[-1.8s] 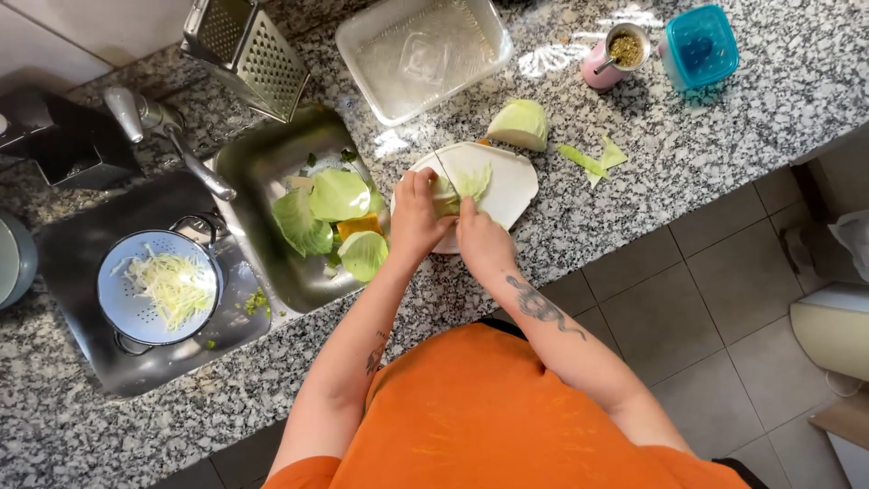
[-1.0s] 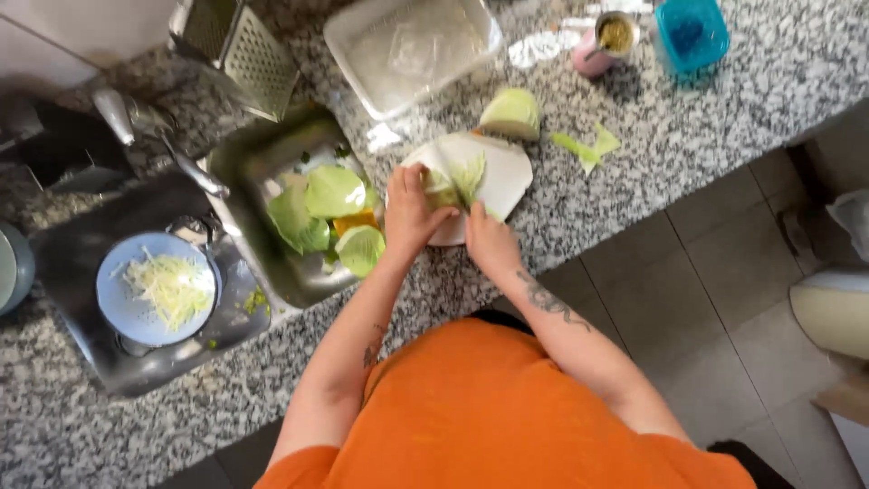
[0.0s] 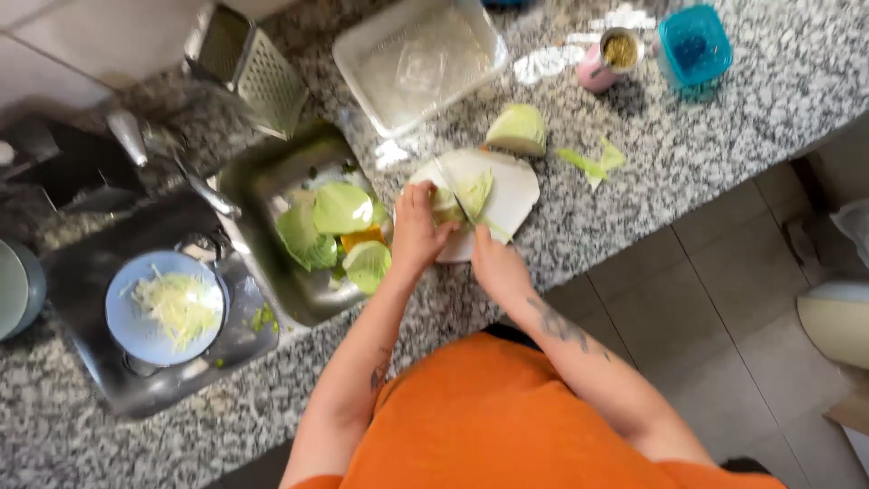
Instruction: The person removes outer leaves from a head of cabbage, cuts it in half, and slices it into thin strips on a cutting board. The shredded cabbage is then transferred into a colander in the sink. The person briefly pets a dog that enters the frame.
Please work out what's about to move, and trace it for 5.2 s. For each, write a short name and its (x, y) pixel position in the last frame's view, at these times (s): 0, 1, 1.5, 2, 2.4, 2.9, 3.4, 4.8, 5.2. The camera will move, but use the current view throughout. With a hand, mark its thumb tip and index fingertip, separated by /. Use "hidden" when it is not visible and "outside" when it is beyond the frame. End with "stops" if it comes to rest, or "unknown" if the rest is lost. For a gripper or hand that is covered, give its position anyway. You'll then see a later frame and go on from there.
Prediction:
left hand: (457, 230)/(434, 188) (456, 230)/(430, 194) (457, 231)/(429, 195) (458, 234)/(429, 197) (459, 236)/(430, 200) (456, 232)/(429, 195) (457, 232)/(429, 199) (454, 232)/(426, 201) (452, 235)/(425, 204)
right hand: (481, 245)/(483, 238) (473, 247)/(478, 245) (478, 237)/(484, 230) (465, 234)/(470, 228) (478, 258)/(482, 246) (478, 249)/(484, 242) (477, 248)/(480, 241) (461, 236)/(469, 222) (471, 253)/(477, 233)

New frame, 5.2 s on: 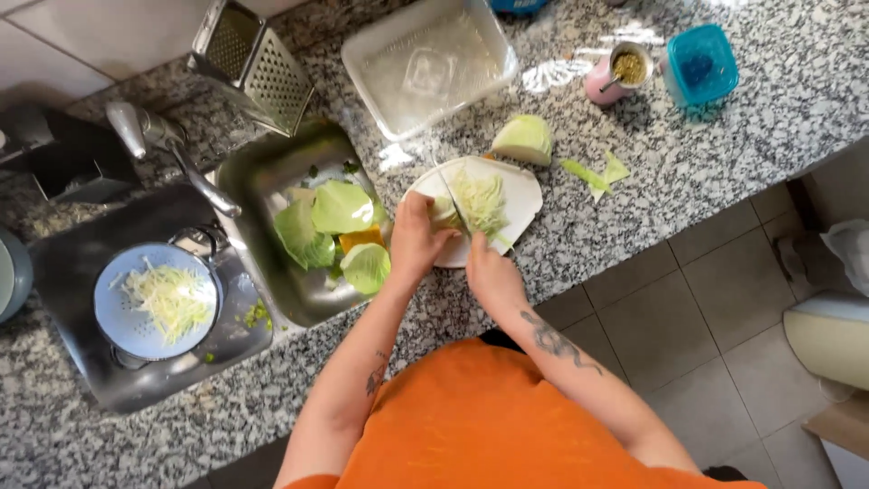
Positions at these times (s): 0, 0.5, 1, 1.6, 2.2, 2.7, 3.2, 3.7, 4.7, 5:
right hand: (474, 257)/(480, 237) (473, 250)/(478, 237) (473, 247)/(480, 238) (469, 241)/(475, 232) (468, 245)/(474, 233) (474, 262)/(480, 255) (469, 243)/(477, 236) (468, 249)/(474, 237) stops

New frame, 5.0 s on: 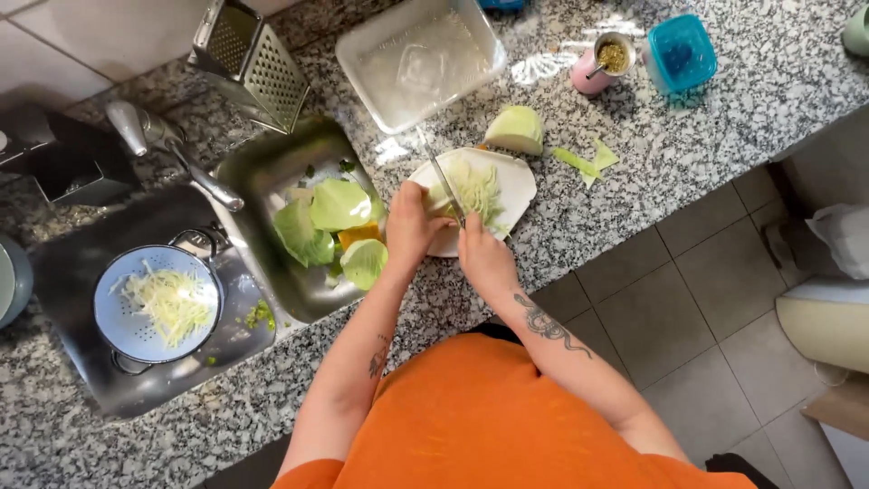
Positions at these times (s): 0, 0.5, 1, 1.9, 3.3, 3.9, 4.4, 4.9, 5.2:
right hand: (462, 232)/(468, 227) (462, 230)/(467, 219) (466, 244)/(469, 239) (466, 232)/(472, 223) (467, 234)/(473, 227) (460, 234)/(465, 229) (463, 240)/(467, 231) (460, 230)/(465, 226) (476, 220)/(482, 220)

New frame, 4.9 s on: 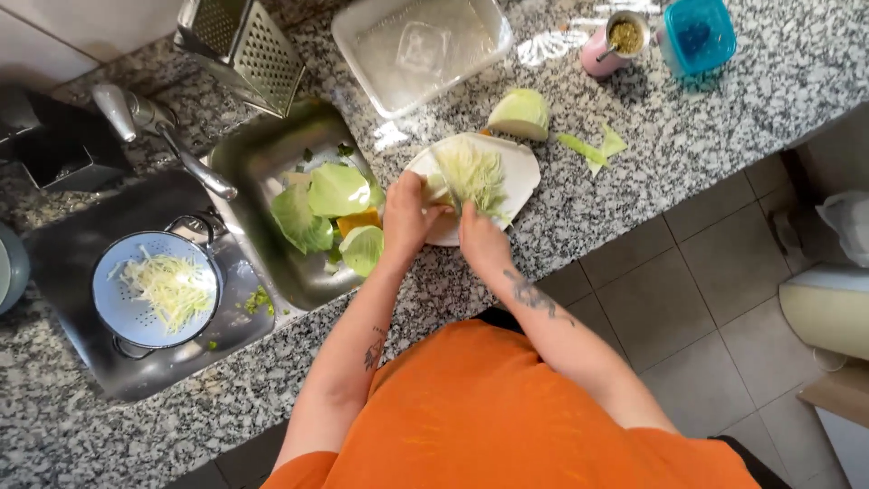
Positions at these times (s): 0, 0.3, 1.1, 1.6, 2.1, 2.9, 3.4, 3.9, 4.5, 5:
kitchen knife: (448, 182) (461, 166) (436, 165) (437, 169) (439, 174) (439, 178) (436, 175) (434, 170) (438, 178) (442, 173)
right hand: (461, 220)/(466, 216) (477, 211)/(484, 211) (451, 213)/(458, 192) (453, 213)/(458, 210) (457, 223)/(462, 214) (457, 224)/(466, 212) (458, 223)/(465, 202) (452, 213)/(460, 199) (457, 221)/(459, 215) (462, 218)/(469, 207)

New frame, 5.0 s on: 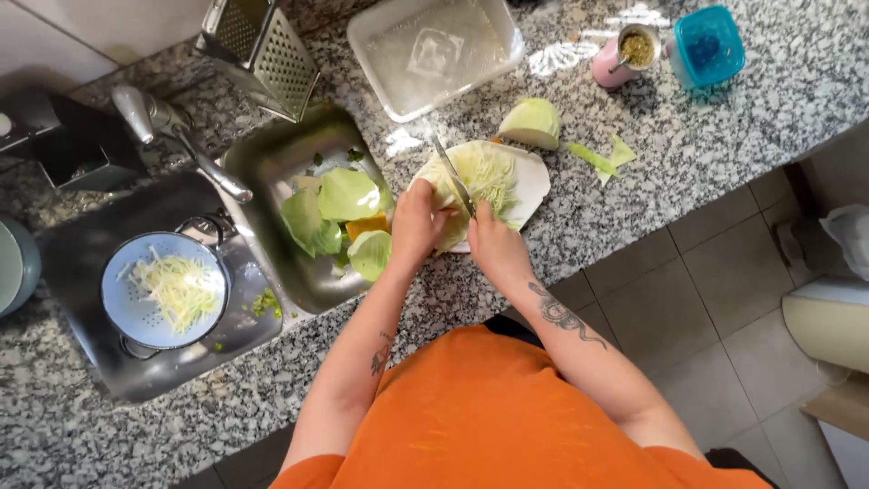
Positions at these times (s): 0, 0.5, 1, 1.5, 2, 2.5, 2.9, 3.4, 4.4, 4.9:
kitchen knife: (455, 178) (447, 179) (450, 185) (450, 187) (446, 177) (451, 192) (450, 184) (442, 175) (440, 168) (446, 182)
right hand: (474, 222)/(481, 212) (471, 228)/(475, 219) (468, 231)/(471, 226) (469, 227)/(473, 225) (458, 221)/(462, 213) (472, 236)/(475, 232) (469, 228)/(472, 226) (461, 220)/(464, 216) (454, 213)/(461, 202) (465, 230)/(470, 223)

